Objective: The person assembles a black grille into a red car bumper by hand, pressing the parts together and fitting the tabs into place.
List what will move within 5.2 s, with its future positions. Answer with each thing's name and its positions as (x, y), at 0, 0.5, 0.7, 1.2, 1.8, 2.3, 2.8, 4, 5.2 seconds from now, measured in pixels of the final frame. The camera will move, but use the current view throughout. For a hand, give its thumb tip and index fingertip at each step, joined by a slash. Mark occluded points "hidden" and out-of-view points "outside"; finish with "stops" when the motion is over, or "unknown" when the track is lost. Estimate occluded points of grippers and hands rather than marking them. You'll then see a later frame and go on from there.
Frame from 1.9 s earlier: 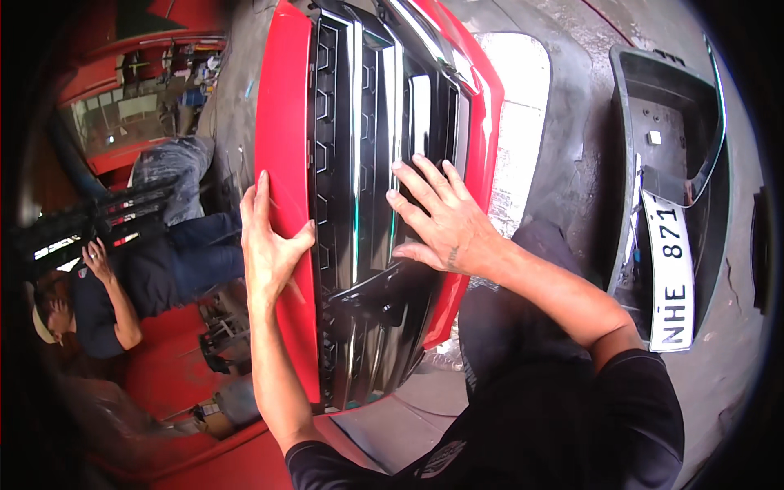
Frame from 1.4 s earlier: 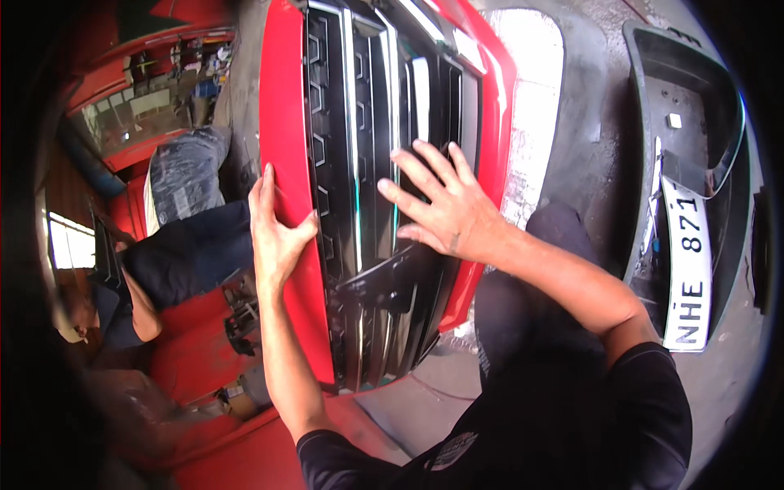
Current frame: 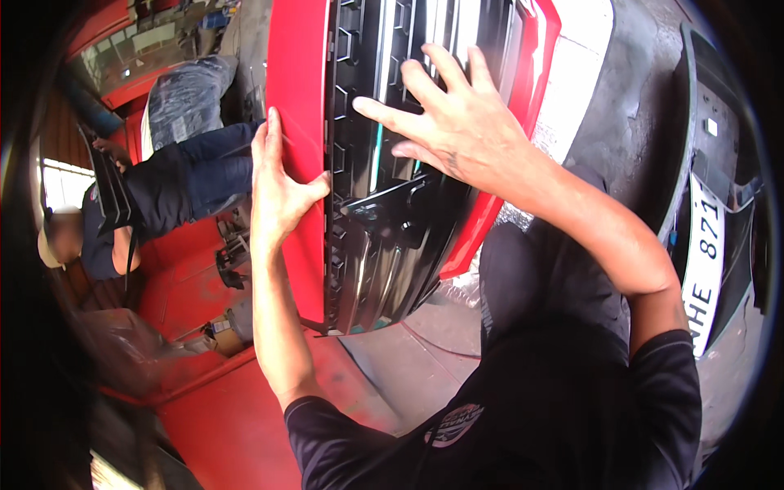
red car bumper with black and chrome grille: (394, 165) (401, 154) (401, 143) (404, 146) (402, 157) (397, 130) (407, 123) (414, 123) (401, 111)
left hand: (319, 174)/(271, 104) (322, 179)/(270, 108) (323, 171)/(265, 110) (280, 78)/(286, 73) (271, 55)/(283, 64) (323, 118)/(259, 78) (330, 88)/(278, 29) (332, 90)/(286, 38) outside
right hand: (403, 143)/(366, 101) (403, 136)/(369, 96) (404, 139)/(371, 99) (406, 134)/(374, 103) (394, 156)/(361, 111) (390, 162)/(358, 112) (394, 150)/(360, 100) outside outside

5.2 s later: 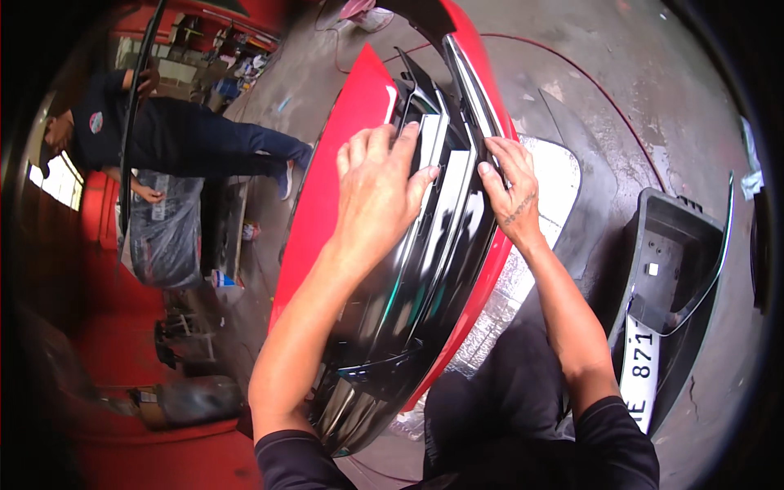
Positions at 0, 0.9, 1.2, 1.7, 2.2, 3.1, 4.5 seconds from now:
red car bumper with black and chrome grille: (398, 294) (401, 295) (401, 281) (410, 266) (412, 261) (395, 310) (380, 349)
left hand: (432, 173)/(409, 124) (387, 287)/(388, 242) (404, 298)/(403, 250) (408, 305)/(406, 259) (389, 297)/(386, 249) (369, 326)/(352, 282) (287, 293)/(272, 275)
right hand: (482, 169)/(491, 143) (495, 120)/(484, 98) (475, 52)/(450, 53) (476, 58)/(466, 57) (489, 91)/(476, 61) (423, 317)/(462, 275) (410, 339)/(443, 302)

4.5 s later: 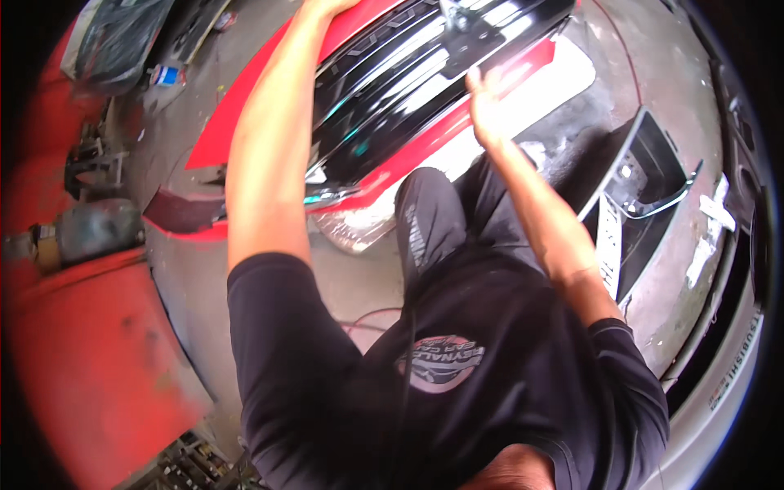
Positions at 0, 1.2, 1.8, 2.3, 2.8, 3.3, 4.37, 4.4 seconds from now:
red car bumper with black and chrome grille: (423, 73) (390, 81) (365, 99) (363, 107) (360, 119) (364, 123) (369, 109) (368, 110)
left hand: outside (284, 180)/(269, 172) (235, 207)/(216, 192) (245, 202)/(234, 190) (245, 204)/(232, 201) (248, 204)/(234, 202) (256, 202)/(241, 190) (257, 201)/(242, 190)
right hand: (470, 69)/(494, 66) (495, 49)/(509, 46) (524, 56)/(521, 53) (532, 61)/(530, 56) (537, 65)/(537, 61) (544, 69)/(538, 62) (537, 68)/(534, 67) (536, 69)/(534, 69)

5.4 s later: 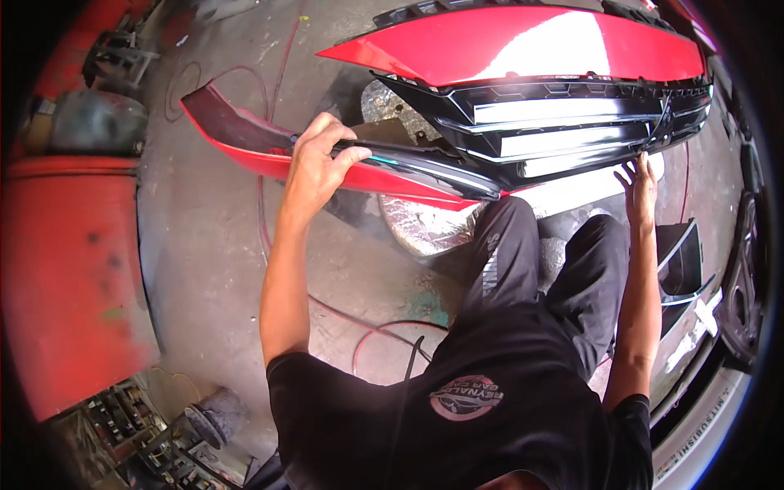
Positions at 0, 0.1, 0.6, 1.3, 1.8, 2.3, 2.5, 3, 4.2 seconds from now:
red car bumper with black and chrome grille: (557, 122) (558, 123) (563, 129) (566, 127) (577, 127) (628, 127) (624, 106) (663, 110) (688, 94)
left hand: (368, 155)/(354, 139) (379, 155)/(367, 132) (442, 163)/(428, 145) (458, 162)/(434, 139) (434, 154)/(414, 125) (560, 102)/(575, 60) (564, 74)/(563, 24) (651, 12)/(633, 4) (694, 80)/(690, 84)
right hand: (644, 153)/(634, 149) (644, 153)/(635, 150) (642, 149)/(636, 148) (639, 144)/(633, 141) (622, 140)/(617, 133) (613, 131)/(631, 139) (626, 122)/(635, 130) (669, 134)/(683, 143) (693, 113)/(690, 105)

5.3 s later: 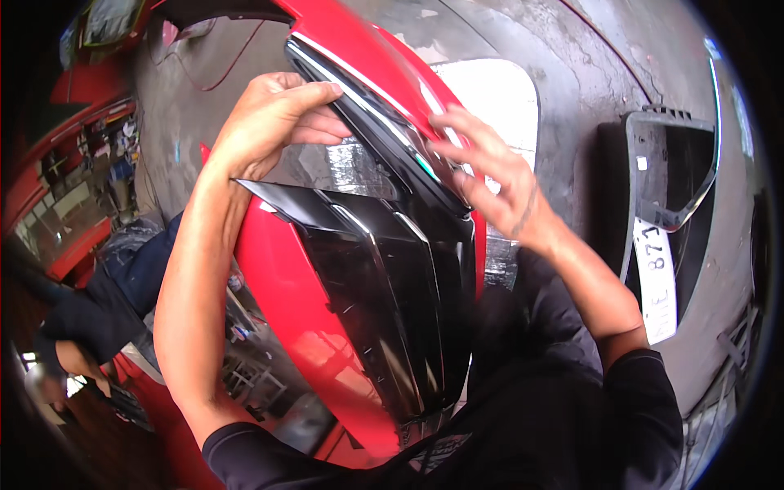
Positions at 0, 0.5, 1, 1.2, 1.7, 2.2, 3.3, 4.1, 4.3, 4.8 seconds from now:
left hand: (337, 86)/(334, 100) (361, 118)/(353, 135) (372, 133)/(369, 158) (367, 135)/(367, 154) (367, 133)/(368, 152) (384, 129)/(380, 152) (391, 128)/(385, 148) (391, 126)/(380, 154) stops
right hand: (461, 181)/(431, 147) (453, 215)/(419, 185) (447, 202)/(401, 170) (467, 198)/(437, 157) (483, 238)/(442, 213) (462, 192)/(419, 162) (446, 182)/(444, 133) (429, 165)/(426, 114) (428, 169)/(424, 118) (441, 154)/(435, 107)

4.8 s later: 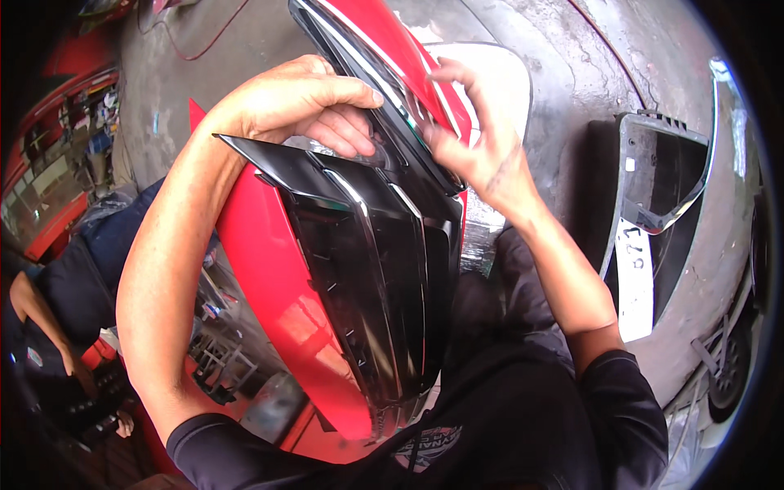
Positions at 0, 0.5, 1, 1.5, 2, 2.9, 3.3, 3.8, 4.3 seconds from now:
red car bumper with black and chrome grille: (374, 267) (374, 268) (373, 264) (379, 268) (367, 271) (392, 217) (381, 239) (387, 264) (390, 267)
left hand: (384, 96)/(367, 125) (384, 97)/(366, 127) (371, 98)/(359, 125) (367, 100)/(355, 130) (380, 93)/(371, 125) (369, 34)/(365, 57) (352, 13)/(346, 44) (302, 21)/(310, 18) (318, 19)/(314, 15)
right hand: (433, 131)/(432, 82) (432, 158)/(428, 101) (425, 152)/(422, 95) (429, 81)/(438, 43) (418, 139)/(391, 107) (408, 95)/(392, 63) (393, 95)/(368, 55) (375, 78)/(347, 31) (374, 74)/(347, 27)

